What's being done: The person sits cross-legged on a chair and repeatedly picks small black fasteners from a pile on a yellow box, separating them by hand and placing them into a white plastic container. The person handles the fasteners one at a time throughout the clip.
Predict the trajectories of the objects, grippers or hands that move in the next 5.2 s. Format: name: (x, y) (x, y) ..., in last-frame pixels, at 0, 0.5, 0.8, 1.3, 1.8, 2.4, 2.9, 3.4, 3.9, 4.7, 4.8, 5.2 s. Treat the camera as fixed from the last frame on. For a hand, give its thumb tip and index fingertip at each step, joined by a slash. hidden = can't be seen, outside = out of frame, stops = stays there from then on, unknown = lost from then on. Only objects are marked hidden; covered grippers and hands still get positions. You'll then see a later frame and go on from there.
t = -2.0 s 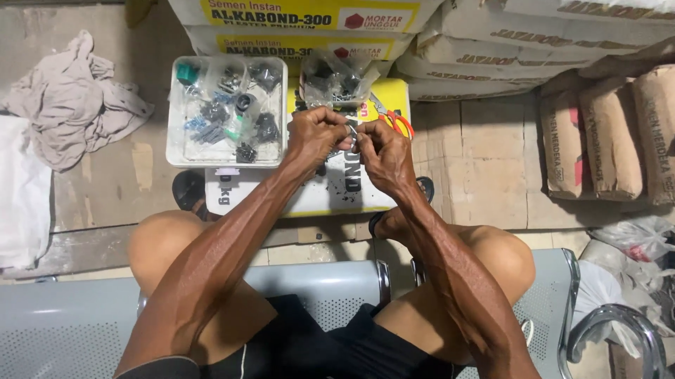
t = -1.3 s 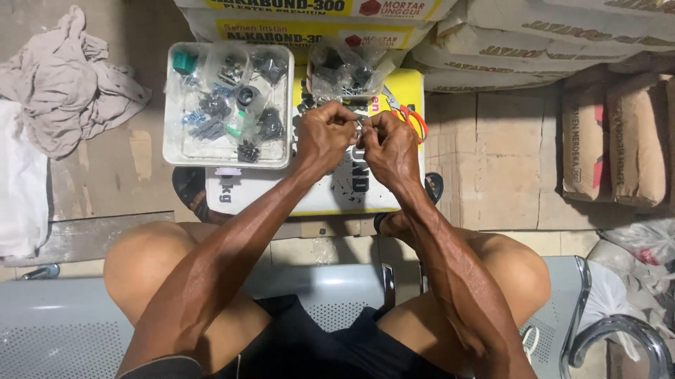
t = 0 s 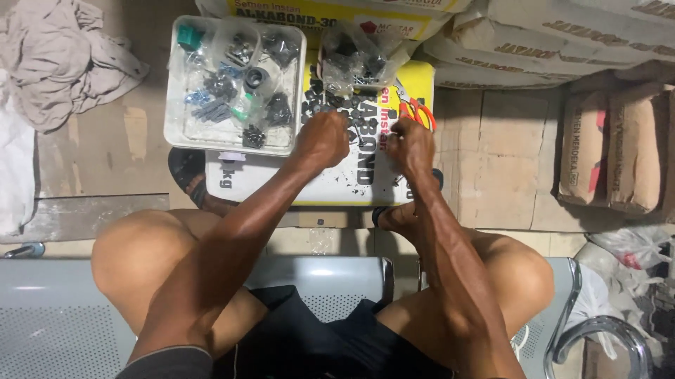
small black cable clip: hidden hidden hidden (379, 111) (368, 124) (360, 126) hidden hidden hidden hidden hidden hidden
left hand: (340, 136)/(341, 142) (356, 126)/(359, 129) (373, 122)/(375, 124) (376, 111)/(377, 106) (362, 121)/(372, 121) (356, 122)/(363, 119) (347, 129)/(347, 133) (350, 128)/(352, 130) (367, 123)/(370, 118) (371, 127)/(373, 121) (367, 124)/(372, 115) (361, 120)/(364, 115)
right hand: (391, 141)/(389, 133) (391, 146)/(390, 150) (404, 135)/(403, 137) (393, 130)/(389, 129) (376, 136)/(371, 134) (363, 124)/(363, 117) (377, 133)/(369, 128) (385, 128)/(380, 129) (374, 120)/(375, 114) (394, 170)/(390, 164) (389, 160)/(387, 154) (381, 142)/(377, 135)

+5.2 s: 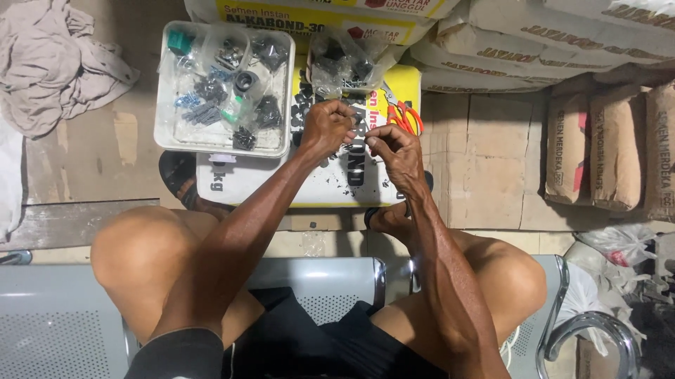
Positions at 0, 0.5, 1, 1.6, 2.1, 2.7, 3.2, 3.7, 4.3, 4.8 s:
left hand: (350, 120)/(353, 115) (351, 121)/(354, 116) (353, 125)/(360, 122) (334, 122)/(333, 117) (342, 127)/(345, 125) (346, 121)/(348, 121) (353, 108)/(356, 105) (344, 110)/(351, 103) (353, 95)/(355, 93) (347, 108)/(352, 106)
right hand: (369, 140)/(366, 134) (373, 132)/(368, 130) (361, 127)/(361, 123) (334, 146)/(342, 140) (372, 162)/(370, 158) (384, 131)/(379, 127) (380, 117)/(378, 116) (364, 127)/(359, 114) (375, 119)/(370, 109) (364, 123)/(359, 116)

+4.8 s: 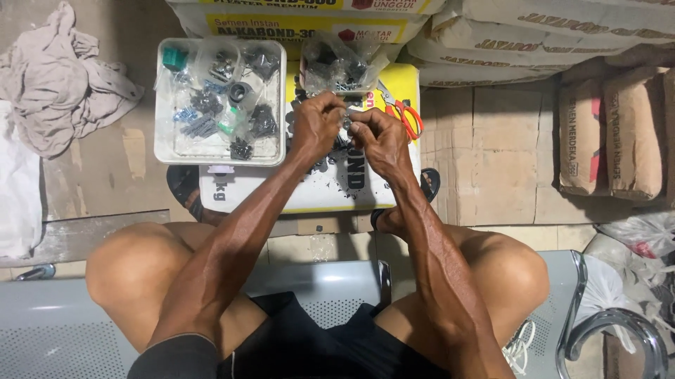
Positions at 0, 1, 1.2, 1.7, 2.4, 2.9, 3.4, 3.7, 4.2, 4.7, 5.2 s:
left hand: (339, 109)/(345, 107) (331, 128)/(333, 129) (334, 127)/(336, 132) (351, 118)/(350, 118) (348, 115)/(347, 108) (348, 123)/(354, 120) (350, 108)/(350, 104) (347, 116)/(349, 112) (329, 118)/(333, 123) (341, 117)/(339, 126) (352, 111)/(356, 110)
right hand: (356, 124)/(351, 118) (386, 141)/(389, 141) (395, 159)/(403, 162) (386, 133)/(389, 140) (369, 126)/(364, 130) (361, 133)/(359, 138) (355, 125)/(359, 111) (347, 131)/(352, 111) (366, 157)/(366, 149) (395, 173)/(398, 175) (388, 144)/(383, 147)

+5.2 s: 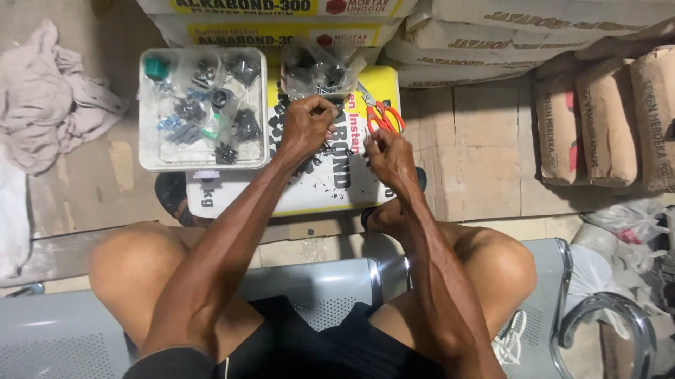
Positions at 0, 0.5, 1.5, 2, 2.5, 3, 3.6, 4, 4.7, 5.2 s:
small black cable clip: hidden hidden hidden hidden (349, 151) (345, 128) (333, 143) (343, 136) hidden hidden
left hand: (331, 112)/(335, 111) (328, 125)/(331, 121) (330, 120)/(338, 115) (326, 122)/(332, 130) (336, 134)/(337, 138) (326, 138)/(331, 143) (330, 150)/(332, 156) (338, 133)/(334, 136) (327, 156)/(327, 159) (322, 151)/(322, 157)
right hand: (368, 143)/(364, 146) (345, 139)/(343, 146) (337, 131)/(338, 119) (343, 146)/(344, 142) (349, 161)/(352, 156) (349, 133)/(348, 124) (334, 151)/(336, 144) (337, 138)/(344, 135) (371, 174)/(370, 171) (348, 148)/(350, 134)

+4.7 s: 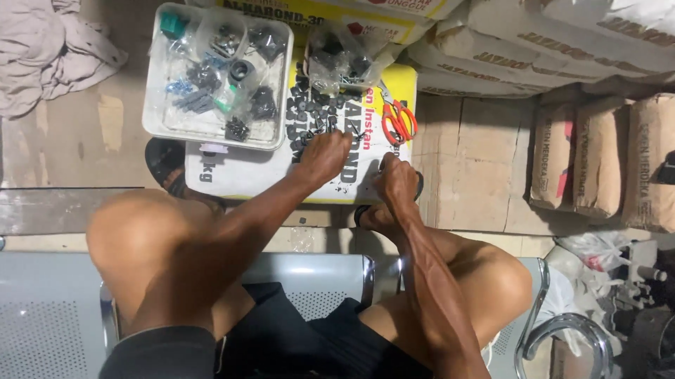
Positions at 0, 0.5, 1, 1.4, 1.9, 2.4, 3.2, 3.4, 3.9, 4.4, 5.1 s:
small black cable clip: hidden (365, 134) (367, 127) (364, 138) (362, 118) (365, 136) hidden hidden hidden hidden hidden
small black cable clip: hidden hidden hidden hidden hidden hidden (350, 138) (345, 143) (362, 130) (360, 133) (366, 125)
left hand: (342, 147)/(342, 151) (339, 142)/(338, 148) (347, 127)/(352, 129) (347, 132)/(349, 137) (362, 117)/(356, 111) (360, 129)/(358, 134) (317, 119)/(319, 128) (330, 118)/(329, 129) (343, 134)/(344, 137) (349, 136)/(352, 138) (362, 122)/(362, 121)
right hand: (383, 173)/(382, 169) (365, 143)/(369, 129) (373, 136)/(368, 122) (364, 140)/(367, 133) (365, 122)/(372, 121) (365, 142)/(369, 136) (351, 149)/(353, 133) (345, 149)/(343, 143) (365, 138)/(363, 121) (360, 140)/(359, 128) (363, 128)/(369, 121)

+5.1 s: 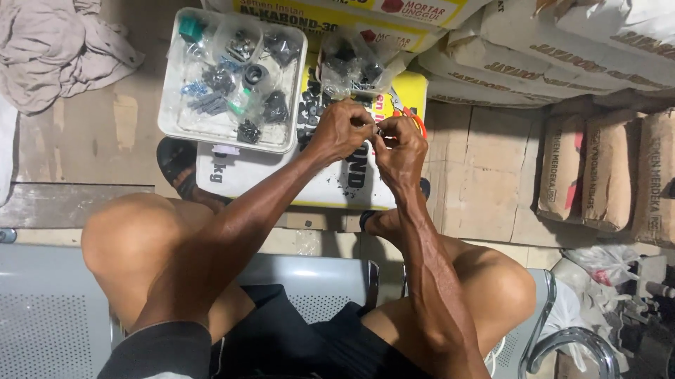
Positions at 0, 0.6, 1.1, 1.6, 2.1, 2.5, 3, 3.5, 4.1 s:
small black cable clip: hidden hidden hidden (368, 149) (375, 136) (370, 140) (379, 136) hidden hidden
left hand: (372, 128)/(373, 126) (343, 127)/(343, 130) (333, 128)/(332, 137) (341, 130)/(350, 127) (357, 131)/(360, 133) (358, 143)/(361, 144) (373, 130)/(378, 129) (343, 125)/(344, 121) (343, 130)/(340, 136)
right hand: (373, 133)/(380, 127) (388, 165)/(392, 159) (378, 158)/(376, 150) (361, 154)/(362, 146) (378, 136)/(375, 130) (371, 145)/(371, 141) (377, 143)/(380, 134) (380, 151)/(391, 149) (334, 164)/(339, 161)

